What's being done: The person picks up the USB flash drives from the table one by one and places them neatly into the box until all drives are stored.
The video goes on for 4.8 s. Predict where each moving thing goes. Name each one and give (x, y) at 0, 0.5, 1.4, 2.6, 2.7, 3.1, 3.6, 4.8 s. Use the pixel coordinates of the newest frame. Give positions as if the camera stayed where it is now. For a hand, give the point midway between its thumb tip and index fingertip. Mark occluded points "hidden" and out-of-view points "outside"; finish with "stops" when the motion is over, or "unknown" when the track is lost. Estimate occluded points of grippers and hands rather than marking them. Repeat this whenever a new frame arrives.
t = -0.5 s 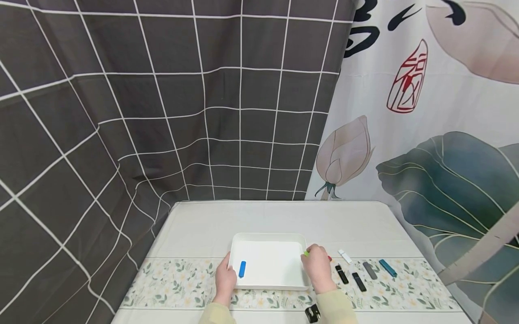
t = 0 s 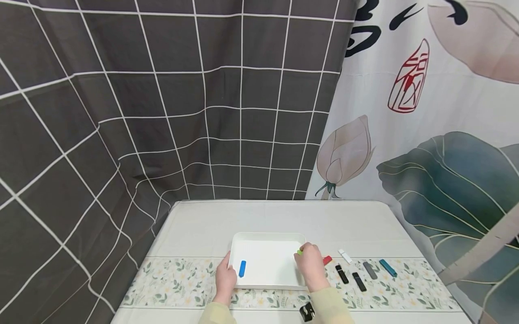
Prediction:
lime green USB flash drive: (299, 252) (294, 252) (282, 252) (268, 256) (266, 256) (260, 257) (254, 259) (249, 265)
right hand: (303, 255) (296, 254) (286, 254) (269, 259) (268, 259) (262, 261) (256, 263) (255, 264)

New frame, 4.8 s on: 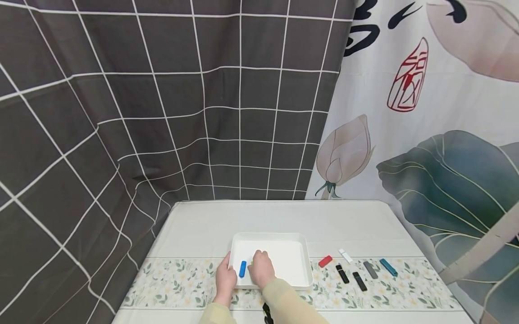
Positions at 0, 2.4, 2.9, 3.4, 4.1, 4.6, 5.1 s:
right hand: (255, 264) (255, 264) (262, 262) (271, 261) (278, 257) (285, 256) (291, 254)

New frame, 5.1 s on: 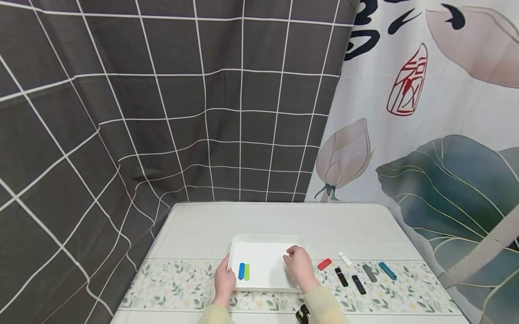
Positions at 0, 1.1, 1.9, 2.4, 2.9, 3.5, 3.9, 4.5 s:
right hand: (290, 257) (307, 251) (320, 251) (328, 257) (330, 262) (329, 262) stops

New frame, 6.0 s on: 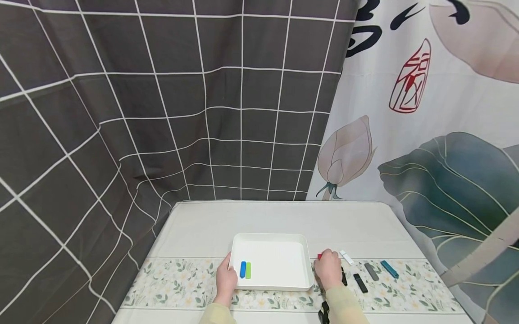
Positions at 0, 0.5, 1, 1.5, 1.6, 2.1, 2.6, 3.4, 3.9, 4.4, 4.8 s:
red USB flash drive: (319, 257) (320, 254) (318, 250) (316, 248) (315, 248) (312, 246) (308, 248) (302, 249) (299, 249) (294, 250) (290, 252)
right hand: (325, 262) (324, 259) (323, 254) (320, 251) (320, 251) (317, 250) (313, 251) (307, 252) (304, 253) (299, 254) (295, 255)

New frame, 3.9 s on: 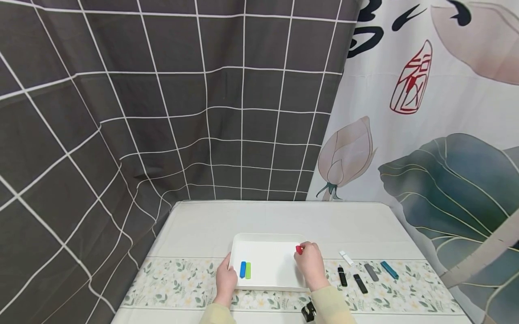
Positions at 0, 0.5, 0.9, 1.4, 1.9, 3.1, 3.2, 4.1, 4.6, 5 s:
red USB flash drive: (299, 249) (294, 250) (291, 252) (287, 254) (283, 255) (275, 260) (274, 260) (266, 263) (260, 264) (259, 264)
right hand: (304, 253) (299, 254) (295, 255) (291, 257) (288, 259) (279, 264) (277, 264) (268, 267) (263, 268) (261, 268)

